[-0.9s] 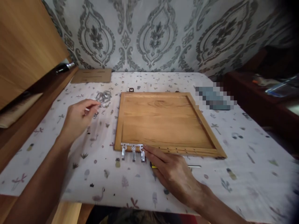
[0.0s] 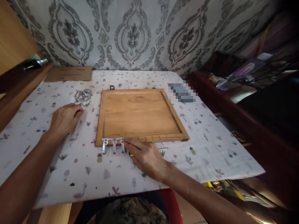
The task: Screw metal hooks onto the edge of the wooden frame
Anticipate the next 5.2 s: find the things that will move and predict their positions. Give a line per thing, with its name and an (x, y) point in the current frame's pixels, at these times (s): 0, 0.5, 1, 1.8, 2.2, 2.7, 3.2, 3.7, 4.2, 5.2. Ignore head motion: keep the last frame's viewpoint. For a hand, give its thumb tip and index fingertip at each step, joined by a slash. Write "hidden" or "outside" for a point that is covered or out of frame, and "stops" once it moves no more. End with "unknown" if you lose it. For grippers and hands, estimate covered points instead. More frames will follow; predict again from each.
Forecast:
small metal screw: hidden (118, 129) (117, 132) (123, 138) hidden hidden hidden hidden (122, 139) (122, 139)
left hand: (80, 111)/(81, 111) (116, 128)/(115, 129) (116, 132)/(116, 132) (122, 135)/(123, 137) (127, 134)/(123, 137) (132, 141)/(130, 139) (126, 139)/(125, 144) (122, 139)/(119, 144) (112, 135)/(119, 138) (120, 133)/(119, 135)

